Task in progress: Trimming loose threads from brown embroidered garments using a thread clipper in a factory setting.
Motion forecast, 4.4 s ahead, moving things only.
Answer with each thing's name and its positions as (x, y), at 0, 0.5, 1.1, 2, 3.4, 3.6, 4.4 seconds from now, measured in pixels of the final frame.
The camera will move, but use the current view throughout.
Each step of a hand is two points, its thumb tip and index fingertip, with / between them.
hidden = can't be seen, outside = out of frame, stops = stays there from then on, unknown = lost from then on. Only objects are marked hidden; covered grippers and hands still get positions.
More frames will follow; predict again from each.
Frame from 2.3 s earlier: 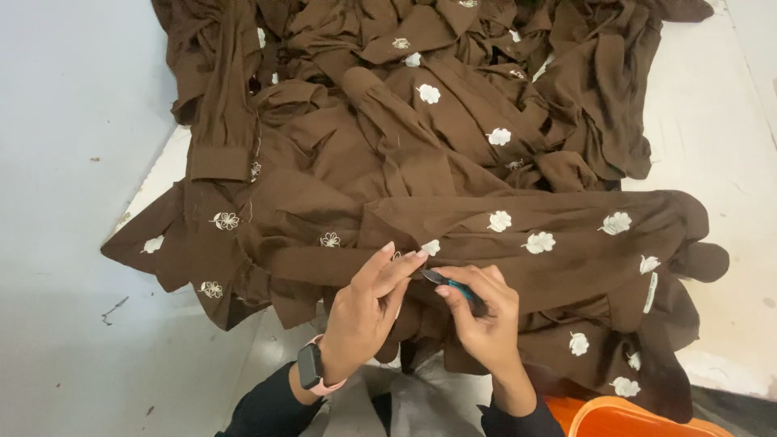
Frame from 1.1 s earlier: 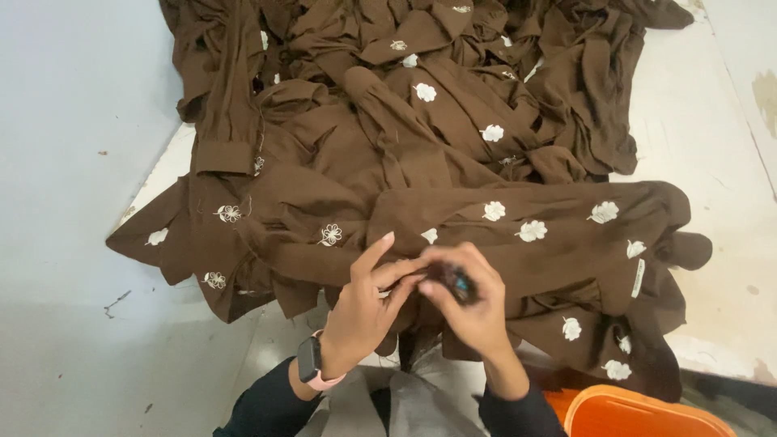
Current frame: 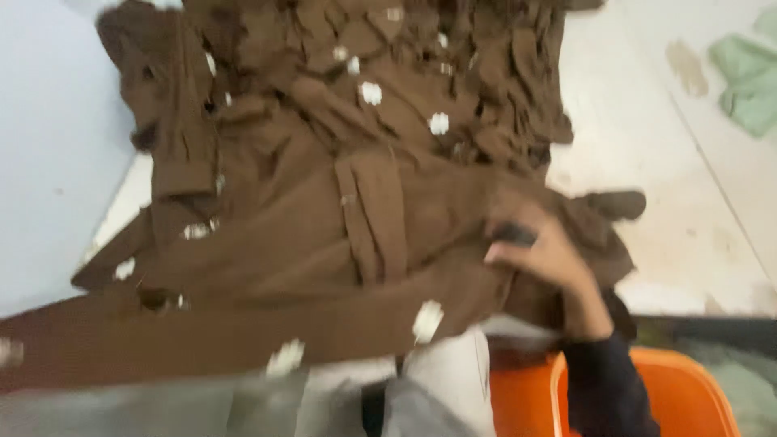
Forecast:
teal and black thread clipper: (512, 233) (648, 286) (493, 248) (308, 203) (363, 284) (362, 268) (355, 262)
brown shirt with white flowers: (364, 273) (374, 275) (463, 181) (447, 184) stops
left hand: (123, 217)/(123, 209) (79, 166)/(86, 166) (214, 91)/(188, 70) (298, 222)/(267, 194) (294, 219)/(288, 212) (307, 237)/(301, 224) (321, 249)/(314, 232)
right hand: (496, 249)/(506, 226) (632, 279)/(607, 274) (653, 129)/(638, 147) (296, 198)/(290, 191) (354, 295)/(357, 279) (347, 273)/(353, 259) (348, 266)/(350, 259)

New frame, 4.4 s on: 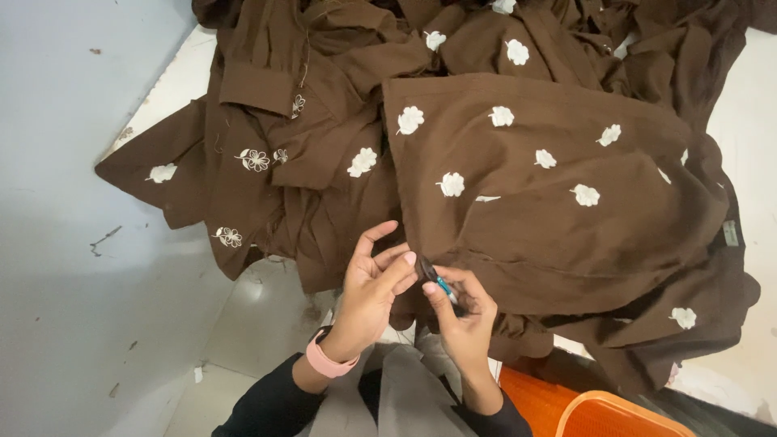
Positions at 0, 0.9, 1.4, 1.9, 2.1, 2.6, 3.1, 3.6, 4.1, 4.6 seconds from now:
teal and black thread clipper: (438, 282) (453, 286) (455, 280) (448, 298) (443, 298) (481, 244) (434, 279) (403, 297) (400, 290) (395, 289)
brown shirt with white flowers: (552, 216) (558, 220) (555, 219) (559, 222) (559, 223) (553, 230) (539, 220) stops
left hand: (408, 256)/(399, 227) (423, 272)/(406, 237) (416, 266)/(398, 236) (400, 251)/(378, 237) (402, 253)/(381, 240) (354, 184)/(361, 162) (376, 284)/(375, 251) (370, 292)/(376, 255) (376, 295)/(378, 256) (373, 303)/(371, 247)
right hand: (430, 284)/(432, 275) (438, 283)/(441, 272) (442, 275)/(443, 268) (433, 295)/(442, 281) (433, 291)/(440, 283) (493, 235)/(472, 229) (419, 279)/(426, 271) (383, 298)/(398, 295) (378, 287)/(390, 295) (382, 298)/(394, 285)

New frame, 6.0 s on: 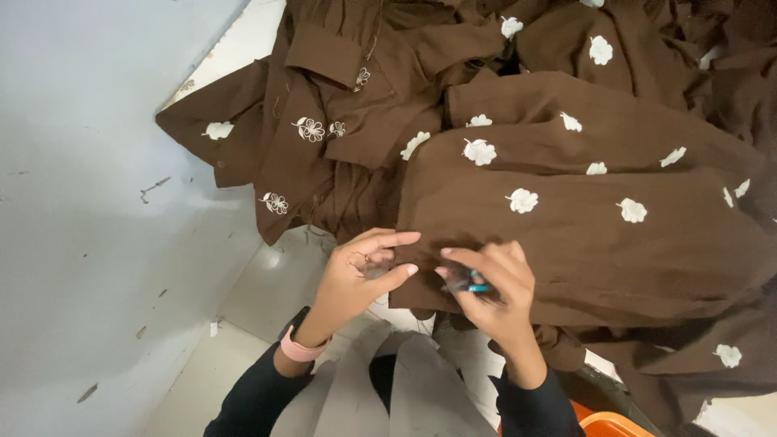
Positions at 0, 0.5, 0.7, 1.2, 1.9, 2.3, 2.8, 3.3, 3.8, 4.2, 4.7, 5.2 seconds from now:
teal and black thread clipper: (469, 282) (472, 302) (465, 276) (460, 283) (545, 314) (446, 325) (445, 334) (446, 308) (436, 325) (431, 323) (446, 312) (462, 310)
brown shirt with white flowers: (595, 228) (593, 228) (597, 228) (610, 235) (603, 241) (608, 247) (608, 254) (607, 257) (603, 252) stops
left hand: (412, 274)/(412, 238) (411, 271)/(419, 233) (417, 274)/(429, 237) (428, 284)/(433, 240) (415, 298)/(378, 266) (421, 320)/(386, 294) (424, 332)/(392, 311) (419, 329)/(419, 301) (418, 324)/(422, 298) (414, 322)/(417, 290) (322, 276)/(304, 248) (394, 309)/(389, 295)
right hand: (436, 273)/(446, 254) (442, 304)/(449, 281) (452, 284)/(458, 269) (453, 285)/(458, 278) (522, 310)/(542, 292) (429, 314)/(422, 308) (422, 329)/(421, 324) (430, 314)/(445, 299) (416, 322)/(433, 325) (411, 321)/(430, 323) (424, 318)/(445, 306) (444, 315)/(461, 300)

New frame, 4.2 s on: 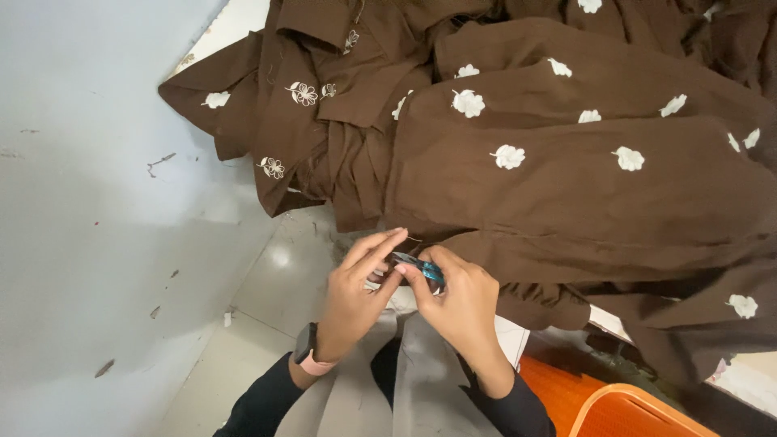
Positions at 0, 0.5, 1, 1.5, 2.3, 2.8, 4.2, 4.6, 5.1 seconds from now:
teal and black thread clipper: (421, 268) (436, 257) (453, 255) (431, 271) (426, 276) (449, 274) (430, 268) (474, 276) (547, 248)
left hand: (404, 267)/(404, 232) (313, 225)/(294, 198) (387, 262)/(383, 251) (392, 272)/(401, 243) (395, 279)/(412, 247) (387, 259)/(384, 226) (394, 266)/(391, 264) (407, 261)/(394, 238) (318, 205)/(313, 209)
right hand: (402, 267)/(421, 269) (414, 263)/(436, 252) (435, 260)/(452, 246) (414, 268)/(433, 275) (405, 270)/(422, 273) (426, 277)/(440, 254) (427, 267)/(429, 260) (464, 276)/(476, 263) (532, 246)/(549, 237)

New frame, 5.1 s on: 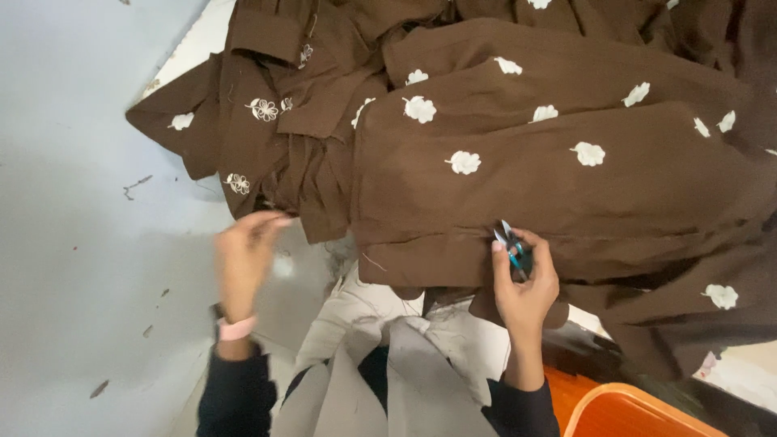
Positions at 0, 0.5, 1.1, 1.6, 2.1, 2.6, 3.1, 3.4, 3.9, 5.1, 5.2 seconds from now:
teal and black thread clipper: (512, 249) (512, 257) (508, 255) (519, 282) (528, 297) (492, 258) (484, 261) (472, 265) (477, 272) (508, 296) (505, 280)
brown shirt with white flowers: (559, 182) (559, 184) (556, 186) (568, 191) stops
left hand: (284, 220)/(281, 224) (394, 267)/(362, 250) (372, 260)/(363, 243) (451, 256)/(423, 218) (444, 260)/(426, 210) (446, 264)/(426, 207) (437, 266)/(418, 205) (438, 267)/(420, 205) (439, 262)/(421, 202) (440, 270)/(425, 209) (444, 269)/(428, 206)
right hand: (498, 247)/(514, 238) (492, 252)/(516, 238) (485, 252)/(507, 238) (481, 268)/(490, 258) (478, 270)/(483, 272) (469, 254)/(490, 252) (470, 262)/(485, 249) (458, 267)/(470, 253) (474, 264)/(482, 264) (482, 293)/(503, 277) (492, 280)/(506, 271)

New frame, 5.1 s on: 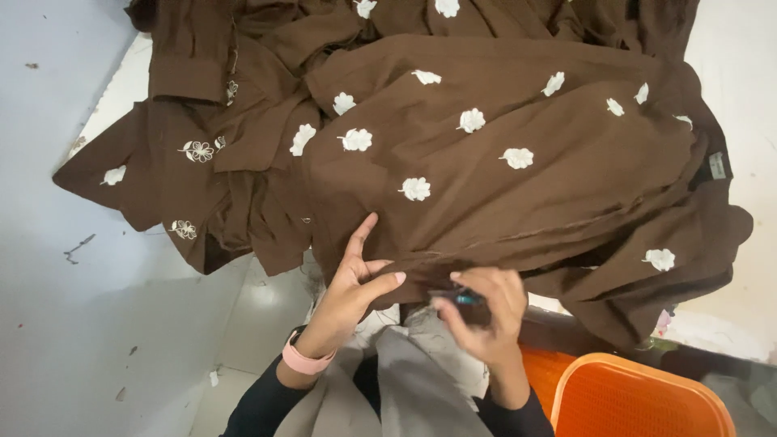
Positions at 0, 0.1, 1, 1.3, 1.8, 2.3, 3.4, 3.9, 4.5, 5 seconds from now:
teal and black thread clipper: (459, 296) (454, 281) (497, 276) (474, 302) (494, 304) (524, 231) (518, 301) (472, 280) (512, 299) (504, 307)
brown shirt with white flowers: (507, 185) (506, 185) (477, 179) (460, 184) (458, 188) (461, 184) (468, 197) stops
left hand: (395, 280)/(375, 222) (398, 280)/(377, 219) (271, 202)/(250, 129) (211, 180)/(208, 138) (412, 220)/(413, 227) (473, 203)/(470, 201) (454, 243)/(447, 262) (443, 257)/(441, 278) (343, 290)/(346, 270) (447, 255)/(451, 260)
right hand: (435, 297)/(451, 279) (442, 283)/(453, 272) (465, 268)/(504, 244) (454, 290)/(465, 280) (474, 279)/(480, 282) (500, 215)/(505, 210) (480, 279)/(486, 271) (471, 285)/(487, 280) (470, 281)/(481, 267) (470, 288)/(467, 288)

